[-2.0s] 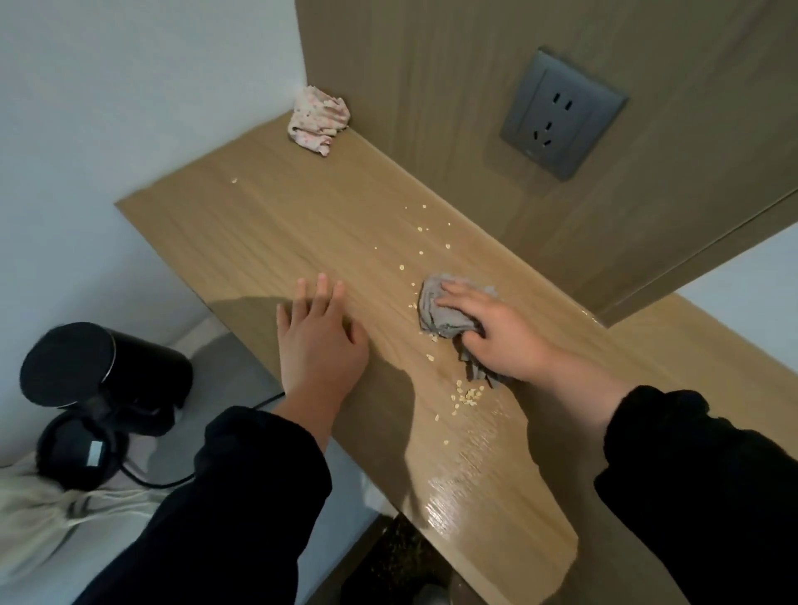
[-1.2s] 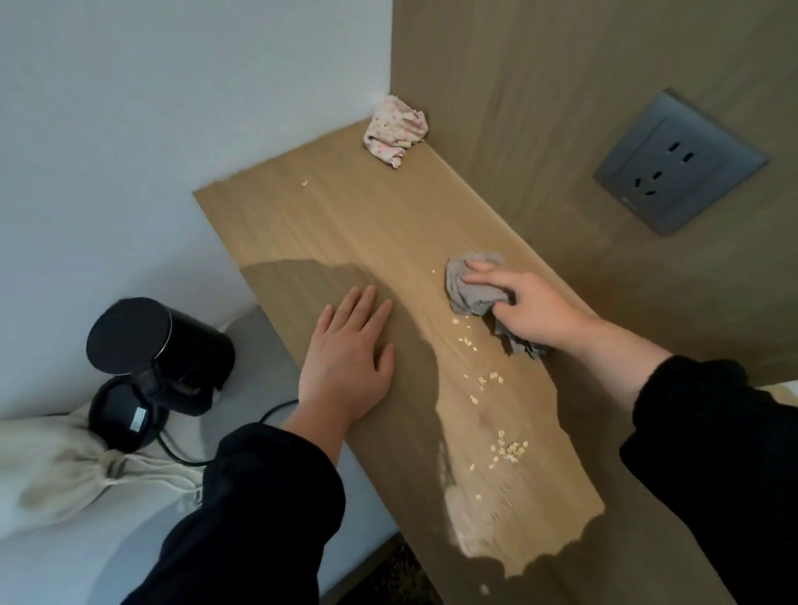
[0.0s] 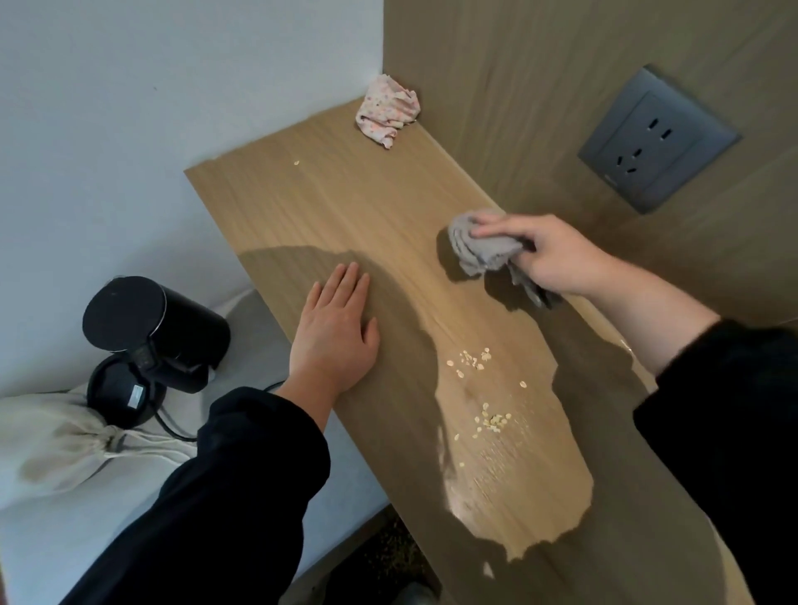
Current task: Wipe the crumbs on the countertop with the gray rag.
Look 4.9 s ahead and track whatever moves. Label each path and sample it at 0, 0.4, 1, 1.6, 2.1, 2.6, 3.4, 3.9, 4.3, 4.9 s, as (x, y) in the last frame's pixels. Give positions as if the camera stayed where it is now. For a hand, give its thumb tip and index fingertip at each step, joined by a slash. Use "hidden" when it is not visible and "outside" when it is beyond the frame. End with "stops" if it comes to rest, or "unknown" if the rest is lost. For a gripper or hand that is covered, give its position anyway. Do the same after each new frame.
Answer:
gray rag: (489, 248) (452, 264) (442, 301) (461, 239) (408, 217) (323, 149) (308, 155) (291, 270) (390, 208) (354, 287)
left hand: (374, 310)/(362, 263) (372, 310)/(362, 263) (370, 309)/(363, 264) (371, 306)/(363, 262) (266, 215)/(242, 180) (281, 261)/(256, 216) (221, 206)/(197, 172) (227, 206)/(205, 176) (294, 227)/(273, 191) (275, 228)/(274, 191)
right hand: (518, 256)/(469, 233) (449, 285)/(433, 250) (462, 309)/(418, 293) (461, 260)/(455, 227) (403, 236)/(402, 202) (319, 152)/(322, 129) (304, 162)/(295, 135) (315, 281)/(260, 270) (402, 208)/(369, 186) (381, 304)/(321, 294)

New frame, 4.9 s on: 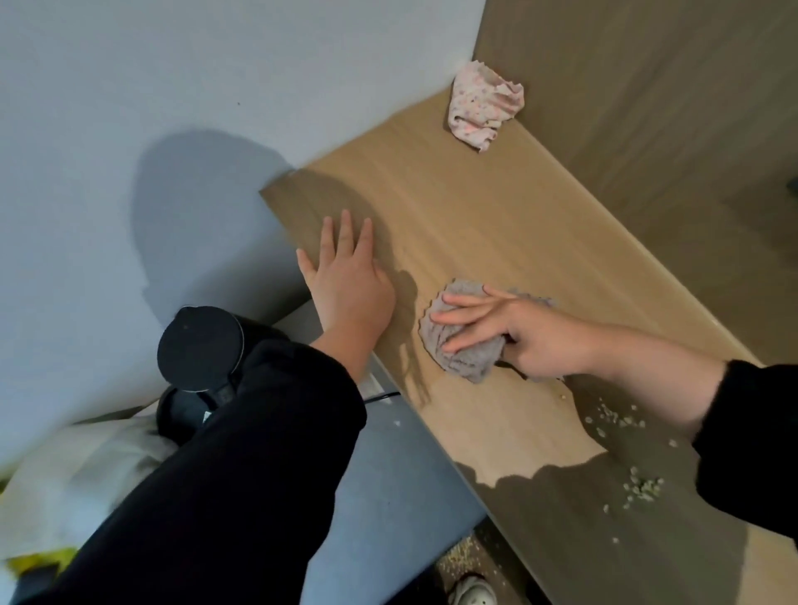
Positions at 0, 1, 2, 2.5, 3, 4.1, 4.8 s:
gray rag: (468, 329) (538, 283) (604, 457) (631, 347) (491, 397) (656, 333) (684, 272)
pale crumbs: (632, 455) (632, 455) (610, 523) (623, 492) stops
left hand: (367, 257)/(362, 213) (447, 336)/(422, 291) (447, 338)/(424, 291) (448, 335)/(426, 291) (436, 320)/(420, 293) (491, 410)/(470, 358) (445, 350)/(420, 307)
right hand: (496, 346)/(436, 341) (572, 300)/(509, 287) (638, 483)/(572, 448) (620, 323)/(611, 284) (503, 409)/(458, 411) (649, 341)/(637, 297) (691, 299)/(665, 253)

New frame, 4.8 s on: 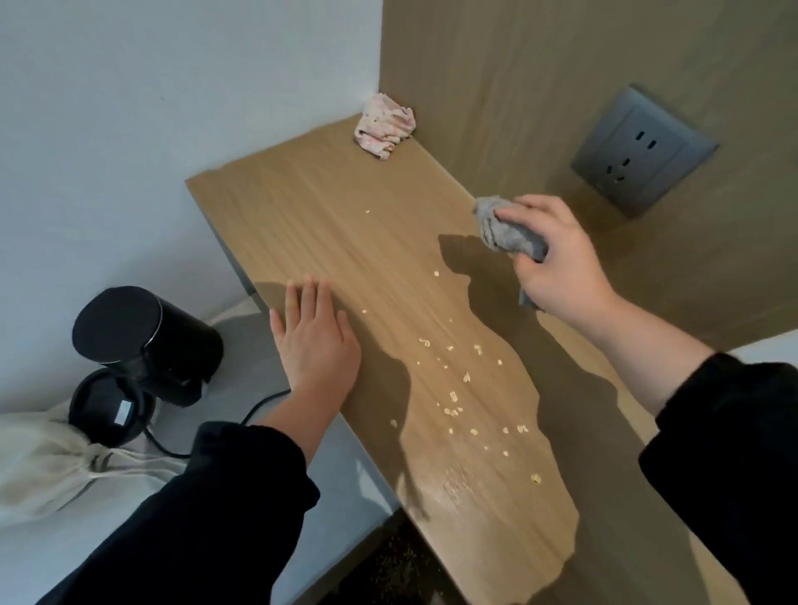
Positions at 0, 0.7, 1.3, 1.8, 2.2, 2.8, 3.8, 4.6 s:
gray rag: (510, 232) (362, 239) (455, 236) (456, 372) (427, 315) (469, 455) (571, 328) (576, 388)
pale crumbs: (464, 393) (464, 393) (464, 393) (463, 420) (470, 429) (493, 475) (507, 453) (507, 453)
left hand: (334, 308)/(316, 274) (318, 304)/(306, 265) (321, 302)/(304, 264) (326, 302)/(316, 268) (326, 325)/(328, 285) (370, 337)/(357, 304) (404, 363)/(396, 324) (401, 362)/(393, 328)
right hand: (519, 254)/(495, 217) (382, 246)/(339, 238) (477, 242)/(436, 234) (457, 401)/(430, 389) (429, 320)/(404, 312) (478, 447)/(449, 481) (572, 353)/(560, 320) (569, 379)/(541, 351)

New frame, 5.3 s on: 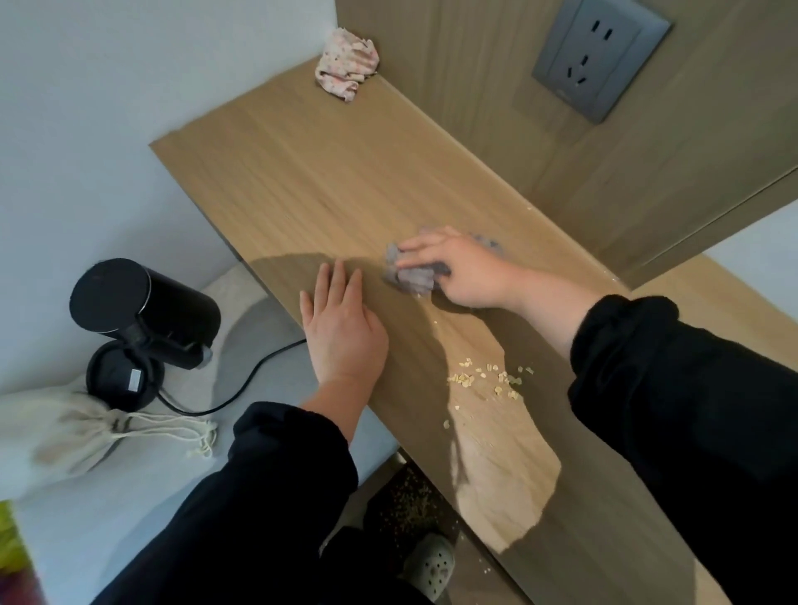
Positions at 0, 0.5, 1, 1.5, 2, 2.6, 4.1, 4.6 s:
gray rag: (421, 266) (559, 278) (610, 342) (532, 359) (459, 448) (595, 382) (695, 564) (556, 573)
pale crumbs: (487, 378) (487, 378) (487, 378) (481, 374) (445, 454) (416, 517) stops
left hand: (356, 303)/(351, 266) (368, 299)/(356, 262) (389, 310)/(390, 263) (397, 318)/(406, 275) (398, 316)/(405, 272) (397, 316)/(407, 274) (492, 386)/(507, 345) (493, 384)/(508, 346)
right hand: (439, 271)/(394, 263) (582, 296)/(554, 264) (618, 337)/(607, 298) (520, 384)/(516, 331) (479, 472)/(431, 451) (599, 385)/(597, 341) (713, 578)/(688, 505) (537, 604)/(529, 534)

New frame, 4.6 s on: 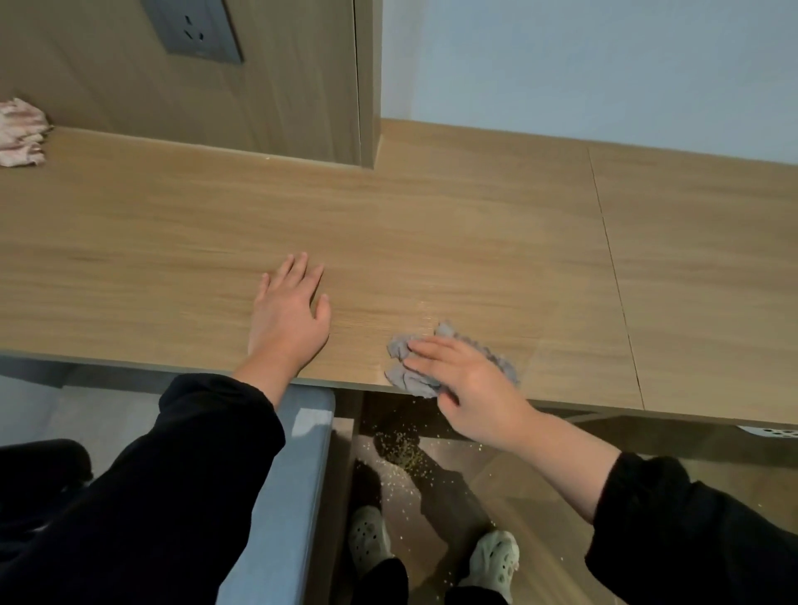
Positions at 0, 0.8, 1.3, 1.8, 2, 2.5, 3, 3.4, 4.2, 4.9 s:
gray rag: (434, 362) (393, 343) (362, 301) (334, 261) (303, 312) (384, 246) (263, 170) (310, 233) (382, 190) (349, 208)
left hand: (322, 288)/(317, 258) (290, 298)/(289, 267) (231, 311)/(215, 274) (236, 310)/(225, 271) (227, 310)/(226, 272) (243, 308)/(231, 266) (227, 291)/(200, 253) (225, 290)/(198, 252) (228, 298)/(210, 267) (229, 300)/(207, 264)
right hand: (439, 390)/(403, 354) (412, 367)/(398, 318) (364, 326)/(333, 289) (346, 273)/(325, 235) (313, 332)/(276, 311) (378, 246)/(387, 211) (273, 178)/(251, 163) (312, 230)/(286, 216) (380, 188)/(381, 161) (351, 222)/(334, 193)

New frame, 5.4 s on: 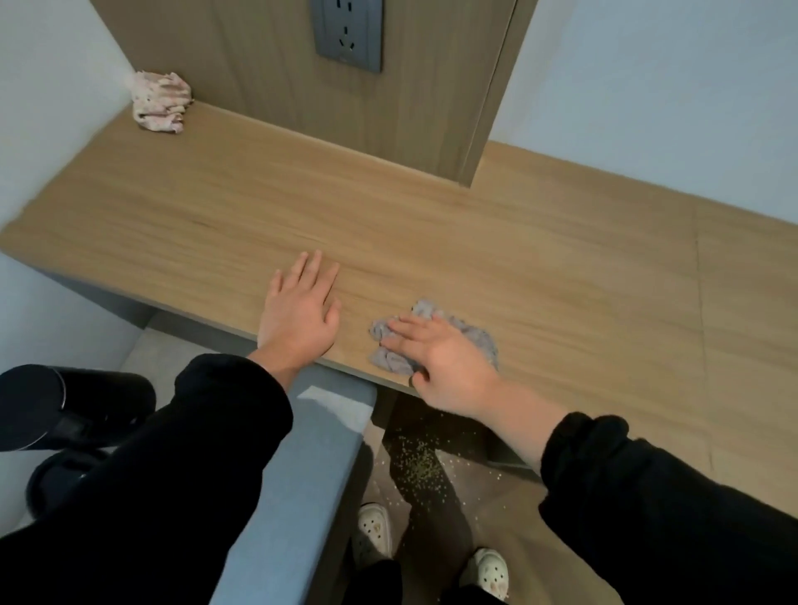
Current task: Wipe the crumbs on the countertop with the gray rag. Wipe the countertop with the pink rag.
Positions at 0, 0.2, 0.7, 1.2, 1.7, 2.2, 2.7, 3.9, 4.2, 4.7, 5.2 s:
gray rag: (418, 342) (437, 426) (494, 364) (547, 369) (410, 300) (114, 206) (32, 185) (6, 190) stops
pink patterned rag: (161, 101) (161, 101) (161, 101) (161, 101) (161, 101) (161, 101) (161, 101) (269, 161) (289, 189) (341, 196) (329, 195)
left hand: (335, 297)/(333, 258) (363, 319)/(358, 277) (371, 323)/(364, 280) (396, 320)/(390, 290) (369, 285)/(364, 267) (108, 219)/(108, 216) (87, 235)/(73, 183) (157, 113)/(161, 118) (154, 70)/(179, 124) (192, 54)/(246, 83) (254, 139)/(251, 125)
right hand: (421, 372)/(384, 338) (462, 432)/(417, 397) (484, 386)/(466, 343) (522, 329)/(522, 316) (378, 276)/(388, 266) (163, 206)/(179, 203) (149, 159)/(115, 143) (196, 47)/(174, 40) (251, 118)/(265, 130) (253, 104)/(275, 50) (315, 155)/(320, 124)

